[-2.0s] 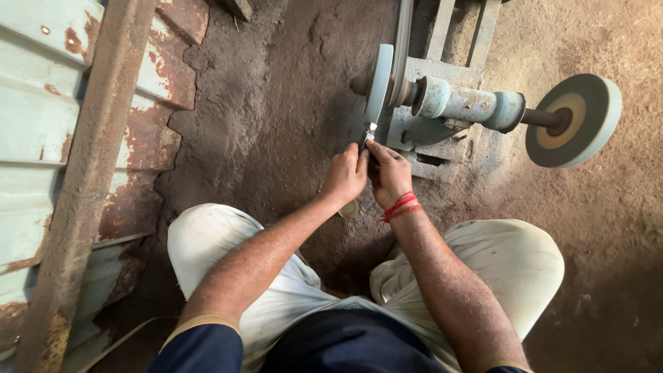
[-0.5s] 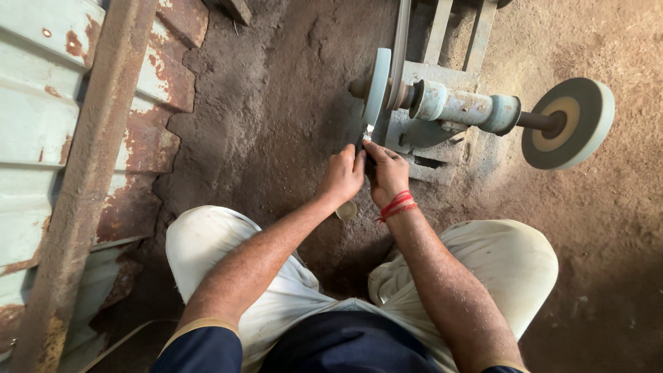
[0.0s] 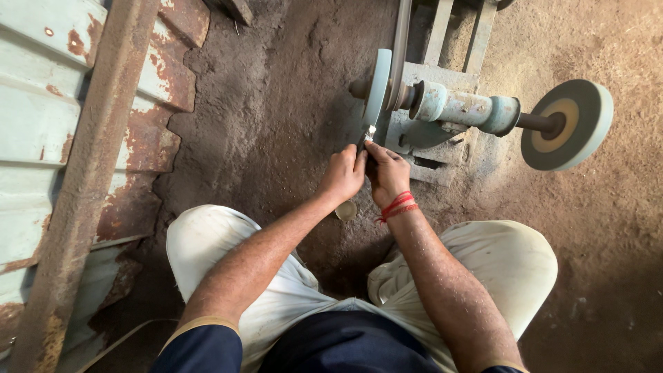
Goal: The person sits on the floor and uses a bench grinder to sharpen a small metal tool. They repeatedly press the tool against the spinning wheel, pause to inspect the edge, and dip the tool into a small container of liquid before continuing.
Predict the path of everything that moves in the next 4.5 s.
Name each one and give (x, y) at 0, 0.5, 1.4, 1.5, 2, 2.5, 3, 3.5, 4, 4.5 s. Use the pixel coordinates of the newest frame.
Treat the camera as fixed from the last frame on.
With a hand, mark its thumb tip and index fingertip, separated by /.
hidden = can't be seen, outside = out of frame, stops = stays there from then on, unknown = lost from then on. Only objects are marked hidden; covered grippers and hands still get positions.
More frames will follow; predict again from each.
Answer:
small metal tool bit: (365, 142) (363, 143) (358, 136) (350, 144) (348, 167) (347, 171) (349, 167) (337, 166) (340, 173) (338, 176)
left hand: (364, 153)/(359, 163) (363, 152)/(355, 161) (355, 150)/(345, 155) (354, 163)/(348, 148) (336, 175)/(360, 151) (328, 174)/(348, 149) (321, 170)/(341, 149) (309, 156)/(323, 148) (317, 174)/(334, 165) (315, 179)/(332, 169)
right hand: (373, 143)/(369, 143) (370, 144)/(367, 144) (363, 140)/(362, 139) (358, 143)/(364, 141) (336, 177)/(356, 170) (337, 178)/(353, 173) (337, 177)/(348, 170) (356, 172)/(343, 164) (359, 166)/(353, 173) (356, 169)/(350, 174)

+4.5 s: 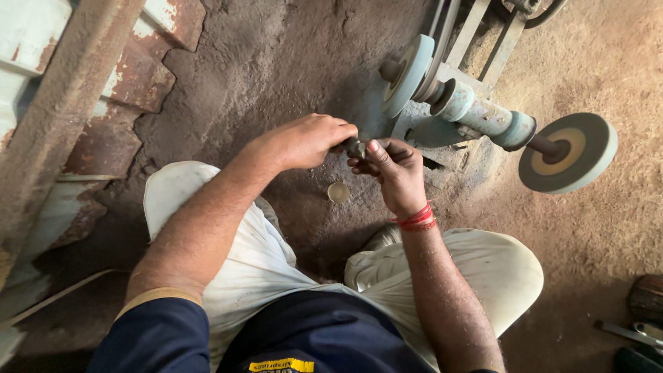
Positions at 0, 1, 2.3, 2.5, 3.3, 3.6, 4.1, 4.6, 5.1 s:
small metal tool bit: (353, 148) (340, 151) (332, 196) (326, 188) (318, 154) (320, 134) (352, 150) (355, 149) (370, 137)
left hand: (326, 147)/(347, 140) (320, 165)/(328, 155) (336, 196)/(337, 192) (307, 188)/(304, 188) (305, 161)/(303, 160) (306, 144)/(303, 136) (336, 178)/(350, 139) (343, 173)/(361, 133) (345, 161)/(369, 131)
right hand: (375, 144)/(366, 149) (373, 145)/(367, 158) (346, 168)/(348, 170) (355, 177)/(355, 179) (341, 188)/(337, 180) (335, 157)/(328, 149) (354, 155)/(347, 145) (361, 147)/(350, 141) (362, 148)/(354, 141)

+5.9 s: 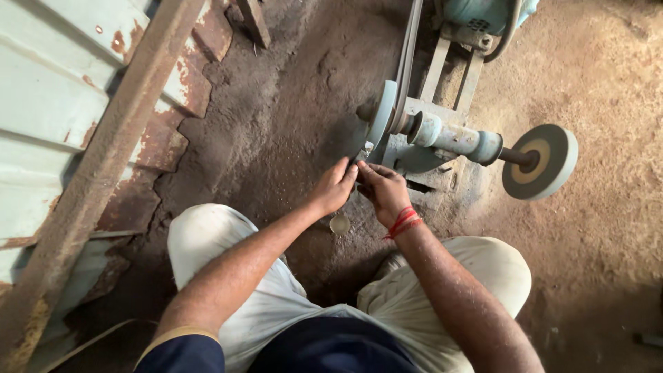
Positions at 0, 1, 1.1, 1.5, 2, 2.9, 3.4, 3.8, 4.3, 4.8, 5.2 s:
small metal tool bit: (359, 159) (362, 166) (361, 166) (362, 164) (368, 166) (370, 162) (545, 185) (504, 229) (511, 223) (515, 222) (517, 221)
left hand: (356, 167)/(354, 164) (363, 173)/(361, 167) (363, 177)/(362, 171) (357, 176)/(362, 152) (356, 176)/(369, 153) (370, 180)/(373, 162) (555, 190)/(551, 187) (519, 227)/(504, 232) (525, 220)/(516, 229) (528, 219)/(520, 229) (532, 220)/(522, 229)
right hand: (365, 164)/(360, 165) (369, 168)/(363, 169) (370, 169)/(365, 170) (363, 173)/(359, 166) (363, 178)/(361, 166) (371, 167)/(376, 160) (558, 193)/(533, 202) (513, 225)/(492, 241) (523, 223)/(501, 237) (529, 226)/(509, 243) (531, 225)/(508, 242)

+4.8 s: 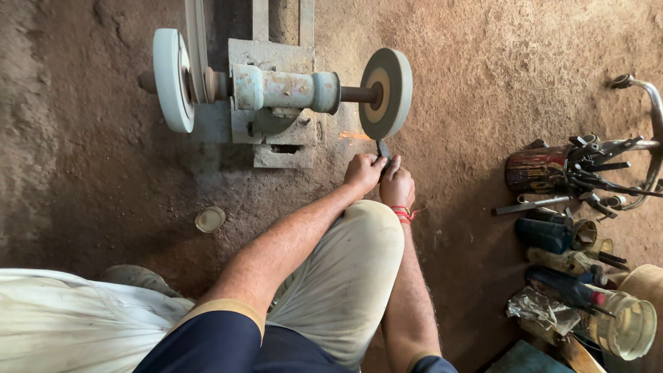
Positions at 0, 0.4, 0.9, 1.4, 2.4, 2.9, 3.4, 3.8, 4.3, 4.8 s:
small metal tool bit: (383, 155) (385, 154) (383, 156) (383, 155) (382, 156) (384, 156) (372, 159) (372, 170) (316, 191) (219, 176)
left hand: (392, 152)/(388, 162) (394, 152)/(389, 162) (392, 151)/(386, 162) (393, 151)/(386, 163) (391, 152)/(384, 163) (394, 150)/(388, 162) (385, 154)/(383, 167) (377, 182)/(377, 166) (321, 205)/(316, 180) (196, 194)/(189, 192)
right hand: (397, 155)/(385, 175) (398, 154)/(384, 174) (396, 155)/(383, 175) (397, 155)/(384, 175) (395, 155)/(385, 176) (398, 153)/(387, 175) (385, 151)/(372, 174) (383, 157)/(366, 161) (498, 198)/(461, 202) (222, 207)/(231, 196)

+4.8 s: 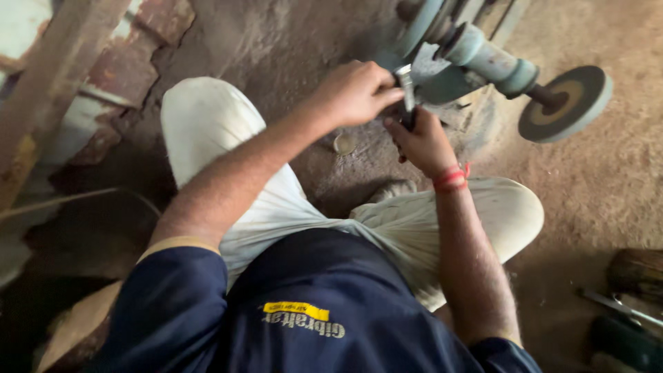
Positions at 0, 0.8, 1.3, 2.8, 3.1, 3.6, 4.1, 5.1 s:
small metal tool bit: (407, 98) (355, 151) (370, 130) (387, 90) (376, 91) (383, 83) (383, 81) (384, 77)
left hand: (395, 97)/(383, 97) (368, 104)/(353, 99) (366, 117)/(348, 111) (384, 99)/(393, 80) (377, 101)/(369, 98) (386, 96)/(387, 82) (387, 88)/(384, 92) (382, 86)/(375, 95)
right hand: (388, 126)/(393, 124) (352, 150)/(354, 148) (374, 130)/(385, 135) (387, 102)/(390, 98) (387, 92)/(381, 90) (393, 85)/(388, 85) stops

